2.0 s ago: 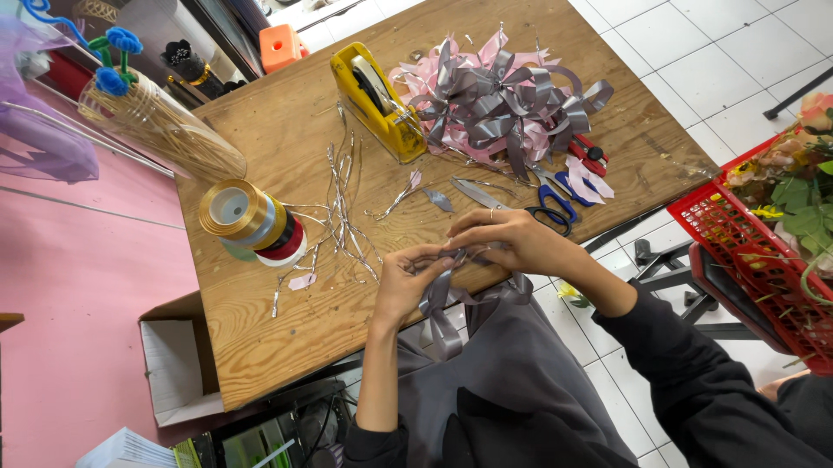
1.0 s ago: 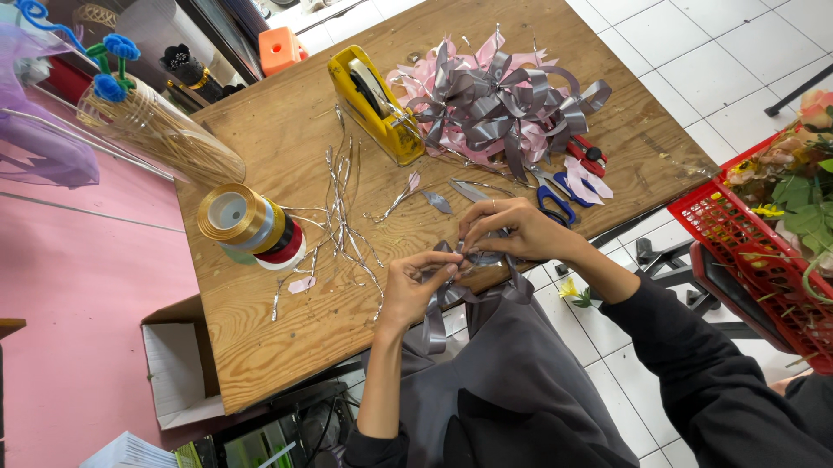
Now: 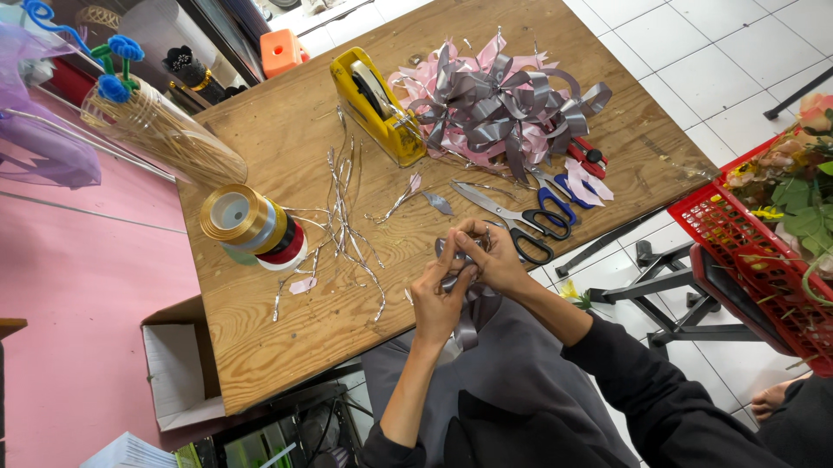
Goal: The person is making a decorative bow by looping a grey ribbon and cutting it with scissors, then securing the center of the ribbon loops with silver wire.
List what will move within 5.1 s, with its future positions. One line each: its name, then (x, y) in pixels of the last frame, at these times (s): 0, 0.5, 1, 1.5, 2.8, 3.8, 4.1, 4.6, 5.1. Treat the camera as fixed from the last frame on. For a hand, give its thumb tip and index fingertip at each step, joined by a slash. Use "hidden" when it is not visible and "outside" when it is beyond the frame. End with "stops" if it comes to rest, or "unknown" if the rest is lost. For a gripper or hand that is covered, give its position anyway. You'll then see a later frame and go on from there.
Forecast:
grey ribbon bow: (458, 279) (453, 281) (452, 280) (458, 279) (462, 256) (436, 267) (435, 262) (451, 274) (459, 278)
black-handled scissors: (510, 218) (510, 218) (510, 218) (510, 218) (510, 218) (530, 213) (531, 281) (502, 293) (482, 276)
left hand: (472, 268)/(449, 233) (455, 261)/(409, 219) (452, 258)/(407, 221) (465, 261)/(448, 246) (459, 259)/(465, 248) (448, 262)/(427, 228) (437, 253)/(424, 224) (454, 262)/(442, 230) (463, 262)/(446, 229)
right hand: (454, 232)/(447, 239) (460, 253)/(449, 256) (454, 248)/(448, 252) (464, 229)/(463, 237) (485, 230)/(485, 215) (539, 246)/(538, 227) (527, 312)/(529, 293) (508, 327)/(516, 326) (485, 302)/(482, 317)

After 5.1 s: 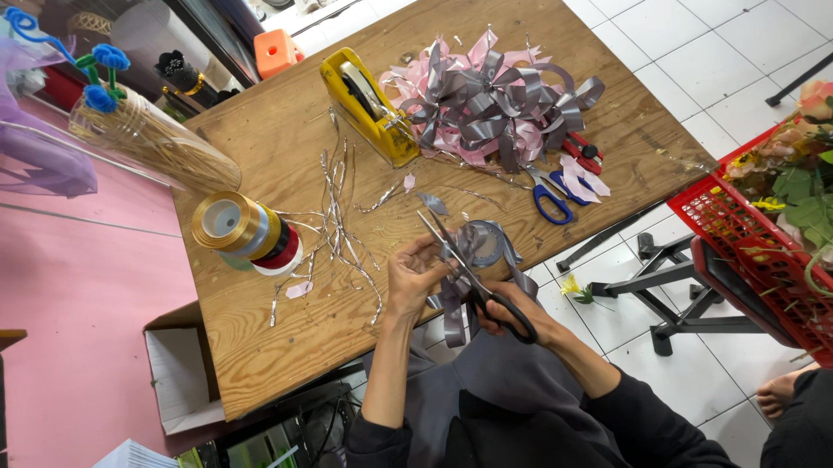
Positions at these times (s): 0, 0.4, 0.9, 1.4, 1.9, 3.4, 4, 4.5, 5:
grey ribbon bow: (454, 279) (452, 282) (450, 285) (445, 292) (426, 265) (405, 257) (364, 255) (409, 251) (352, 254)
black-handled scissors: (474, 279) (466, 274) (464, 275) (457, 270) (505, 209) (500, 208) (519, 193) (493, 216) (479, 209)
left hand: (457, 263)/(440, 229) (460, 270)/(447, 236) (465, 275)/(455, 244) (461, 275)/(441, 232) (412, 251)/(372, 221) (419, 269)/(408, 274) (367, 263)/(364, 266) (409, 263)/(405, 249) (352, 262)/(351, 255)
right hand: (481, 304)/(478, 317) (477, 298)/(470, 319) (481, 295)/(463, 324) (467, 292)/(463, 305) (531, 227)/(537, 203) (505, 227)/(507, 208) (533, 225)/(542, 205) (440, 256)/(458, 239) (488, 234)/(505, 209)

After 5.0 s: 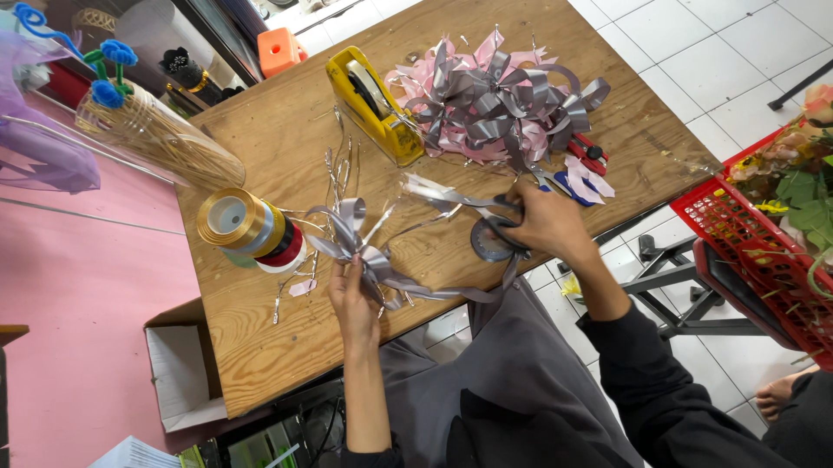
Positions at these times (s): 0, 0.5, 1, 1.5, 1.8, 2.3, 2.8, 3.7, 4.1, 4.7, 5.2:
grey ribbon bow: (357, 250) (338, 249) (343, 245) (442, 225) (461, 222) (438, 199) (355, 204) (372, 261) (412, 254) (416, 256) (439, 258)
black-handled scissors: (484, 205) (532, 175) (549, 160) (512, 186) (527, 182) (559, 193) (603, 194) (483, 268) (473, 260) (468, 266) (467, 267)
left hand: (356, 257)/(355, 250) (342, 255)/(344, 249) (349, 256)/(352, 252) (438, 235)/(433, 230) (458, 230)/(448, 228) (444, 210)/(438, 201) (358, 212)/(355, 205) (382, 270)/(381, 258) (381, 276)/(403, 281) (451, 230)/(447, 238) (455, 250)/(437, 204)
right hand: (492, 231)/(509, 206) (557, 211)/(576, 167) (562, 181)/(590, 160) (535, 212)/(552, 175) (546, 212)/(567, 176) (574, 225)/(596, 189) (614, 225)/(626, 205) (509, 283)/(465, 316) (494, 274)/(463, 302) (480, 279)/(466, 315) (479, 279)/(472, 320)

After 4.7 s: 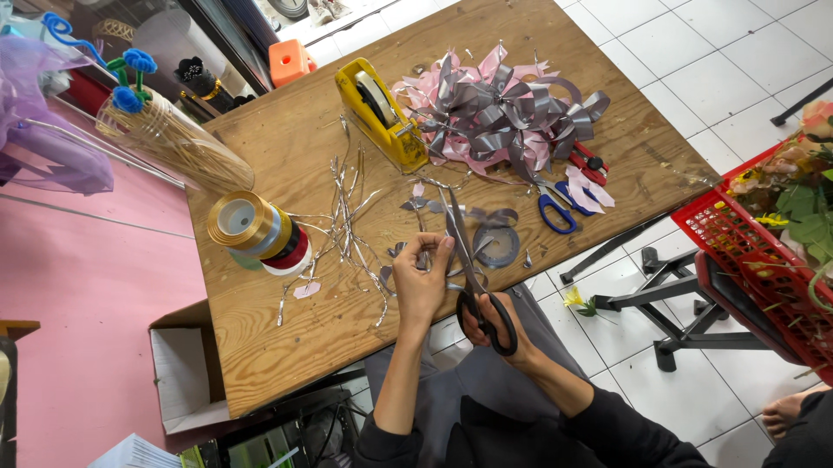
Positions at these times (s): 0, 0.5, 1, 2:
grey ribbon bow: (419, 264) (441, 267) (445, 271) (429, 250)
black-handled scissors: (470, 276) (468, 276) (469, 268) (508, 215)
left hand: (454, 239)/(450, 247) (457, 259)/(440, 214) (460, 270)/(464, 240) (394, 207)/(394, 197)
right hand: (482, 288)/(467, 324) (481, 288)/(473, 329) (482, 279)/(470, 318) (442, 277)/(439, 245)

